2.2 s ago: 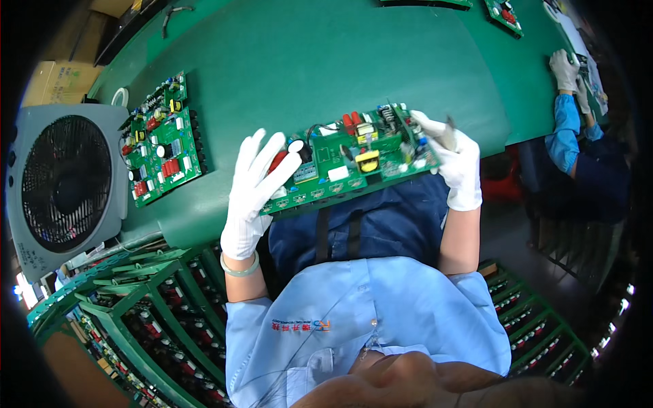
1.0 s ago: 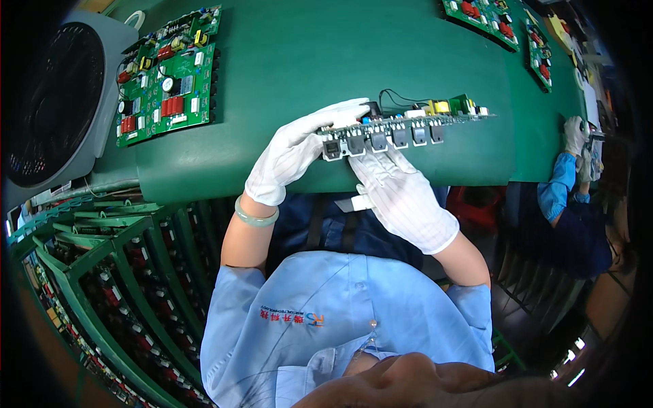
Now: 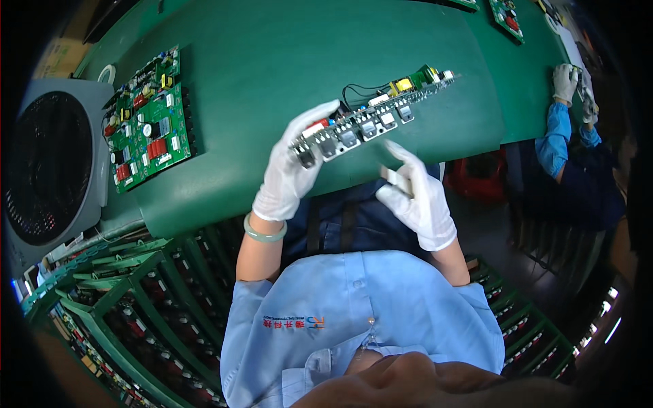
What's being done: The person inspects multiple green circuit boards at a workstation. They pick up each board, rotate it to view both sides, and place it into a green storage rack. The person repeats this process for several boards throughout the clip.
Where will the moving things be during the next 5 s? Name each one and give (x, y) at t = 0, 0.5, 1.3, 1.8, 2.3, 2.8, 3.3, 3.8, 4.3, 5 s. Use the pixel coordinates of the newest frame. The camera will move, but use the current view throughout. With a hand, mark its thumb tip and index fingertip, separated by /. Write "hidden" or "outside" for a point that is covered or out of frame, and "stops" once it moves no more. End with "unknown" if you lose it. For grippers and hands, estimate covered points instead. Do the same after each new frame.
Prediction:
green circuit board: (369, 115) (371, 132) (371, 136) (368, 137) (370, 138) (371, 138) (371, 139) (369, 139) (373, 139) (363, 153)
small metal blade with taped handle: (394, 177) (393, 152) (392, 154) (388, 157) (392, 158) (393, 159) (393, 159) (394, 158) (393, 159) (439, 183)
left hand: (334, 140)/(328, 105) (349, 178)/(327, 147) (346, 179)/(326, 149) (347, 178)/(326, 149) (346, 179)/(326, 150) (344, 178)/(326, 150) (345, 180)/(323, 152) (340, 181)/(319, 155) (349, 181)/(328, 154) (322, 186)/(312, 156)
right hand: (383, 188)/(392, 153) (396, 159)/(402, 153) (392, 160)/(397, 155) (390, 164)/(395, 156) (395, 162)/(398, 155) (395, 163)/(398, 153) (395, 162)/(398, 151) (397, 163)/(400, 151) (395, 164)/(398, 155) (419, 180)/(430, 169)

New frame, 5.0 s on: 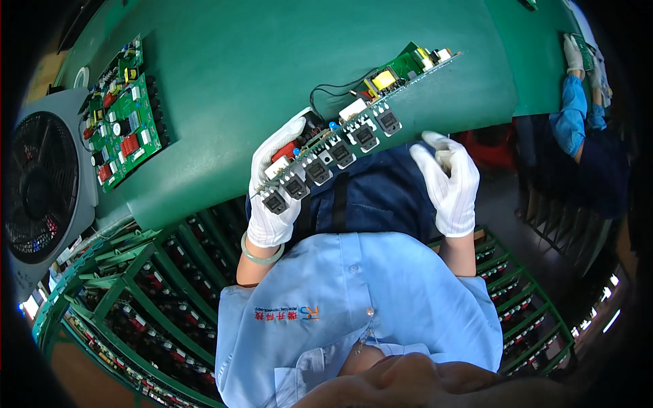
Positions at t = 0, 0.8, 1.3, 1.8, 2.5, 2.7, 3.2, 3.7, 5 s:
green circuit board: (349, 124) (353, 122) (351, 120) (349, 118) (375, 83) stops
small metal blade with taped handle: (443, 158) (390, 136) (412, 123) (401, 137) (386, 138) (385, 137) (375, 141) (377, 143) (390, 148)
left hand: (301, 165)/(289, 131) (292, 160)/(297, 125) (297, 161)/(295, 124) (298, 159)/(293, 123) (328, 145)/(328, 99) (331, 145)/(330, 100) stops
right hand: (420, 153)/(432, 141) (385, 144)/(391, 126) (408, 127)/(413, 120) (400, 139)/(403, 126) (383, 140)/(386, 129) (382, 141)/(384, 131) (379, 144)/(380, 136) (378, 148)/(380, 139) (387, 151)/(388, 138)

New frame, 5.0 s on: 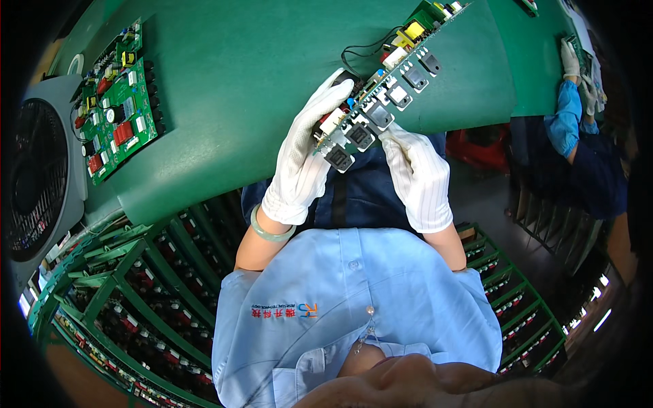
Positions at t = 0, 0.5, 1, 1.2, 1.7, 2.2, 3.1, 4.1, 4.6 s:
green circuit board: (389, 80) (390, 81) (389, 80) (389, 78) (389, 79) (386, 79) (385, 76) (385, 79) (342, 61)
small metal blade with taped handle: (394, 143) (391, 144) (378, 147) (374, 150) (376, 150) (390, 120) (395, 113) (404, 149) (407, 167)
left hand: (341, 138)/(342, 92) (345, 138)/(344, 91) (341, 137)/(343, 92) (335, 139)/(341, 92) (335, 138)/(341, 92) (334, 130)/(341, 92) (333, 131)/(338, 90) (337, 152)/(342, 86) (310, 118)/(308, 80)
right hand: (391, 145)/(392, 132) (391, 145)/(392, 131) (374, 148)/(376, 137) (372, 149)/(373, 139) (376, 151)/(377, 142) (393, 126)/(397, 117) (402, 122)/(405, 112) (369, 193)/(361, 190) (389, 169)/(390, 146)

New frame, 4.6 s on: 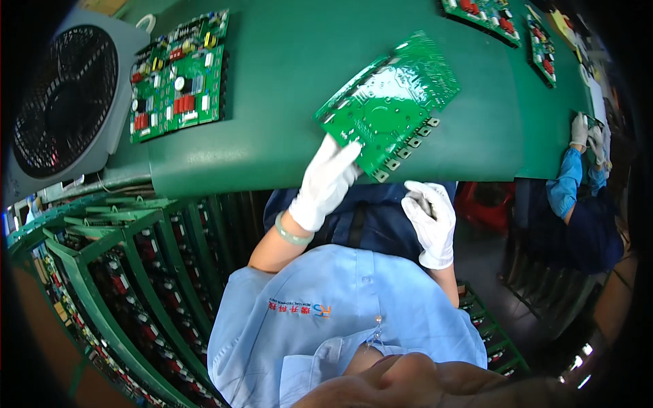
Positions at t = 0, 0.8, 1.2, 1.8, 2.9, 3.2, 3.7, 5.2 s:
green circuit board: (392, 106) (376, 132) (375, 133) (376, 141) (376, 125) (395, 137) stops
small metal blade with taped handle: (422, 204) (476, 145) (377, 218) (381, 210) (474, 189) (448, 167) (403, 172) hidden
left hand: (357, 144)/(360, 114) (327, 143)/(319, 94) (331, 136)/(319, 90) (328, 143)/(318, 94) (325, 132)/(314, 95) (354, 159)/(337, 122) (357, 163)/(336, 130) (347, 159)/(328, 123)
right hand: (407, 203)/(412, 184) (453, 140)/(452, 108) (373, 198)/(370, 163) (390, 201)/(390, 163) (459, 171)/(467, 149) (443, 177)/(449, 158) (402, 182)/(412, 169) (452, 131)/(446, 117)

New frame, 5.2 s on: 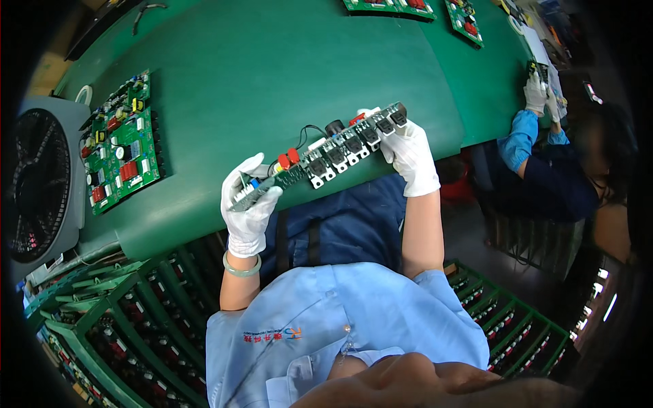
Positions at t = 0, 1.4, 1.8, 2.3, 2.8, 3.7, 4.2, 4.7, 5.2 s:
green circuit board: (321, 156) (277, 153) (276, 154) (277, 158) (279, 158) (282, 151) (281, 142) stops
small metal blade with taped handle: hidden (397, 130) (397, 130) (402, 129) (405, 127) (377, 127) (304, 169) (294, 164) (294, 165)
left hand: (278, 186)/(253, 158) (173, 168)/(199, 148) (173, 167)/(202, 148) (172, 172)/(203, 151) (173, 172)/(213, 155) (207, 162)/(223, 145) (201, 153)/(223, 143) (206, 149)/(224, 163) (207, 150)/(226, 162)
right hand: (379, 127)/(372, 114) (364, 140)/(352, 123) (365, 140)/(352, 123) (369, 138)/(356, 121) (371, 133)/(360, 118) (363, 131)/(357, 116) (309, 167)/(298, 147) (311, 168)/(296, 152) (313, 166)/(296, 154)

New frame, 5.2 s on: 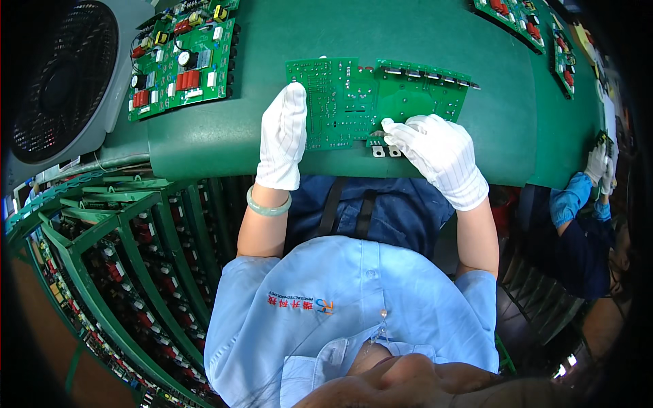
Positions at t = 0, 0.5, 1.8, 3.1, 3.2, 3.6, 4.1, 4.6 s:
green circuit board: (375, 105) (377, 106) (380, 106) (378, 117) (378, 118) (377, 116) (379, 119) (379, 112)
small metal blade with taped handle: (385, 135) (384, 135) (473, 104) (482, 127) stops
left hand: (296, 84)/(309, 104) (296, 85)/(308, 102) (286, 84)/(316, 76) (276, 86)/(308, 81) (278, 87)/(305, 81) (273, 93)/(294, 76) (277, 90)/(297, 76) (281, 95)/(298, 72)
right hand: (402, 143)/(392, 125) (407, 143)/(391, 125) (456, 110)/(454, 113) (460, 132)/(458, 130) (459, 134)/(460, 132) (460, 133)/(458, 129) (463, 135)/(460, 128) (460, 137)/(463, 135)

